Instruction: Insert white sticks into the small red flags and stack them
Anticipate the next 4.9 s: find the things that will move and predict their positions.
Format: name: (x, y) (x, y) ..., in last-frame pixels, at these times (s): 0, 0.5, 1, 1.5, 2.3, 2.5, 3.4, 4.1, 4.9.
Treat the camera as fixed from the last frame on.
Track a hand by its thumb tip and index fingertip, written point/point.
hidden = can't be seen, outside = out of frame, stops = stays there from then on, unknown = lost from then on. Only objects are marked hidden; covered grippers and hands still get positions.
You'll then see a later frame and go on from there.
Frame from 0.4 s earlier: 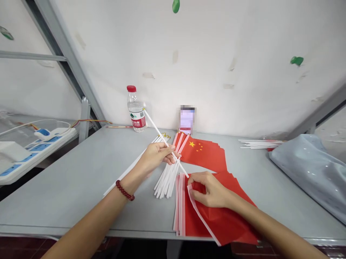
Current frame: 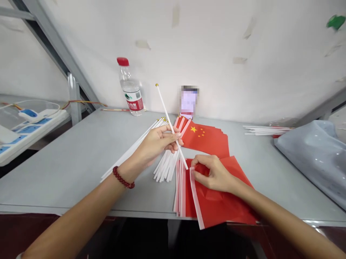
white stick with gold tip: (172, 128) (174, 132) (175, 133) (176, 133) (177, 134) (177, 131) (182, 149) (197, 196) (193, 173)
small red flag: (223, 193) (221, 196) (222, 196) (222, 196) (223, 198) (225, 199) (222, 200) (222, 193) (221, 168)
left hand: (182, 135)/(179, 135) (185, 136)/(182, 140) (185, 136)/(182, 141) (186, 137)/(183, 141) (188, 139)/(184, 143) (188, 139)/(184, 141) (189, 146)/(186, 151) (186, 142)/(184, 136) (194, 169)/(196, 167)
right hand: (196, 173)/(195, 174) (197, 175)/(195, 177) (198, 176)/(195, 177) (196, 176)/(196, 178) (195, 176)/(194, 179) (195, 175)/(195, 179) (192, 173)/(195, 179) (193, 166)/(196, 173) (222, 131)/(221, 136)

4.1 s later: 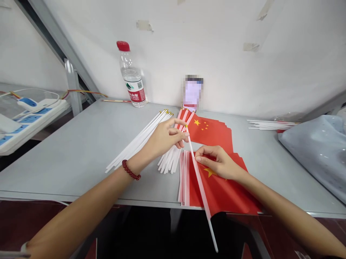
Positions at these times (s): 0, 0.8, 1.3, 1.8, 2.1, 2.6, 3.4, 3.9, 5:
white stick with gold tip: (201, 186) (197, 163) (179, 138) hidden hidden hidden hidden hidden hidden
small red flag: (224, 183) (225, 159) (208, 133) stops
white stick with gold tip: hidden hidden hidden hidden hidden hidden (152, 137) (161, 122) (176, 120)
small red flag: hidden (220, 183) (220, 183) (220, 183) (220, 183) (223, 188) (225, 191) (220, 192) (223, 192)
left hand: (191, 133)/(188, 127) (199, 160)/(199, 158) (185, 138)/(176, 147) (178, 133)/(168, 142) (163, 127)/(160, 130) (147, 132)/(146, 128) (161, 133)/(155, 136) (169, 115)/(167, 123) (186, 122)/(181, 130)
right hand: (196, 157)/(199, 164) (228, 123)/(226, 128) (213, 138)/(211, 138) (192, 171)/(192, 155) (191, 162)/(196, 155) (195, 158)/(197, 157) (199, 154)/(196, 157) (197, 155)/(197, 160) (195, 167)/(193, 170)

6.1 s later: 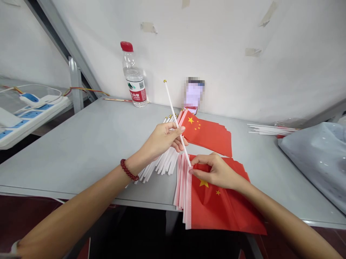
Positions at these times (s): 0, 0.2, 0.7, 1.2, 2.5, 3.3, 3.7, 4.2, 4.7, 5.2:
white stick with gold tip: (178, 125) (179, 129) (178, 128) (181, 121) (176, 150) (189, 187) (183, 148) (173, 140) hidden hidden
small red flag: (223, 196) (223, 196) (223, 197) (223, 196) (228, 194) (217, 170) (216, 143) (206, 137) stops
left hand: (189, 128)/(183, 135) (188, 129)/(182, 137) (189, 129)/(182, 136) (191, 132)/(187, 143) (164, 109)/(157, 96) (202, 164)/(204, 166) (187, 149)/(181, 159) (177, 137)/(163, 141) (159, 136)/(155, 140) (158, 136)/(154, 138)
right hand: (194, 171)/(193, 174) (193, 171)/(193, 174) (193, 171)/(191, 174) (191, 169)/(195, 177) (193, 175)/(196, 182) (216, 134)/(215, 140) (233, 124)/(233, 123) (197, 161)/(198, 158) (196, 168)/(200, 164) (199, 162)/(194, 158)

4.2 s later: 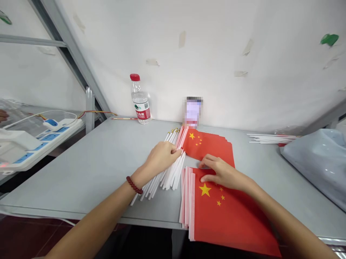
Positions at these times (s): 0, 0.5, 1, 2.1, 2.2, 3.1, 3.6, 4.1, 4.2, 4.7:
white stick with gold tip: hidden hidden (146, 168) (169, 134) (165, 130) (177, 140) (179, 142) (181, 146) (181, 145) (180, 141)
small red flag: (231, 210) (229, 211) (229, 211) (222, 204) (218, 207) (228, 210) (228, 212) (229, 213) (230, 213) (230, 216)
left hand: (181, 151)/(168, 156) (164, 151)/(160, 154) (163, 151)/(160, 153) (169, 129)/(169, 131) (164, 124)/(166, 127) (182, 137)/(179, 137) (184, 139)/(181, 139) (186, 141)/(182, 142) (186, 141)/(182, 142) (187, 141)/(183, 139)
right hand: (201, 174)/(202, 171) (201, 181)/(205, 177) (203, 175)/(198, 171) (204, 170)/(204, 173) (203, 169)/(204, 173) (197, 185)/(199, 190) (200, 187)/(199, 192) (200, 189)/(199, 194) (200, 189)/(200, 194) (198, 184)/(209, 195)

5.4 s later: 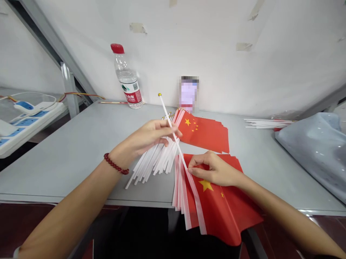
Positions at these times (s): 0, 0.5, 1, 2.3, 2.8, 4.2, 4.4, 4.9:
white stick with gold tip: (176, 141) (185, 172) (195, 198) (168, 142) hidden hidden hidden hidden
small red flag: (224, 200) (225, 203) (220, 185) (202, 133) stops
white stick with gold tip: hidden hidden hidden hidden hidden (162, 120) (169, 123) (175, 131)
small red flag: hidden hidden hidden (219, 189) (218, 190) (217, 196) (219, 200) (220, 194)
left hand: (177, 130)/(179, 133) (175, 125)/(170, 110) (189, 151)/(196, 140) (174, 138)/(159, 142) (158, 132)/(153, 139) (167, 114)/(168, 120) (179, 126)/(177, 125) (184, 128)/(178, 138)
right hand: (191, 171)/(195, 178) (188, 170)/(193, 178) (196, 146)/(198, 154) (191, 165)/(190, 155) (188, 173)/(193, 166) (195, 170)/(191, 175) (191, 171)/(192, 176) (190, 180)/(192, 179)

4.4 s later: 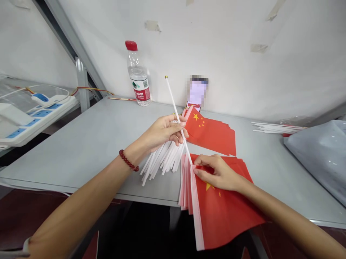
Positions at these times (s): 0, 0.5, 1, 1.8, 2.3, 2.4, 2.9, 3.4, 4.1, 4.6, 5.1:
white stick with gold tip: (179, 122) (184, 130) (185, 131) (187, 131) (186, 128) (186, 128) (188, 144) (198, 178) (190, 156) (176, 141) hidden
small red flag: (226, 201) (227, 196) (228, 196) (229, 198) (229, 200) (229, 199) (231, 196) (229, 193) (225, 159) (209, 131) (208, 133)
left hand: (189, 124)/(186, 124) (194, 127)/(187, 136) (194, 128)/(187, 137) (196, 131)/(189, 140) (195, 135)/(194, 144) (194, 137)/(195, 145) (192, 132)/(195, 130) (192, 131)/(192, 116) (201, 156)/(190, 163) (183, 131)/(171, 136) (163, 134)/(158, 135)
right hand: (198, 170)/(199, 175) (197, 179)/(198, 178) (197, 180)/(198, 179) (195, 178)/(198, 179) (195, 173)/(198, 179) (195, 172)/(198, 178) (197, 166)/(200, 172) (198, 161)/(202, 170) (234, 123)/(229, 129) (199, 154)/(200, 151) (195, 166)/(200, 161)

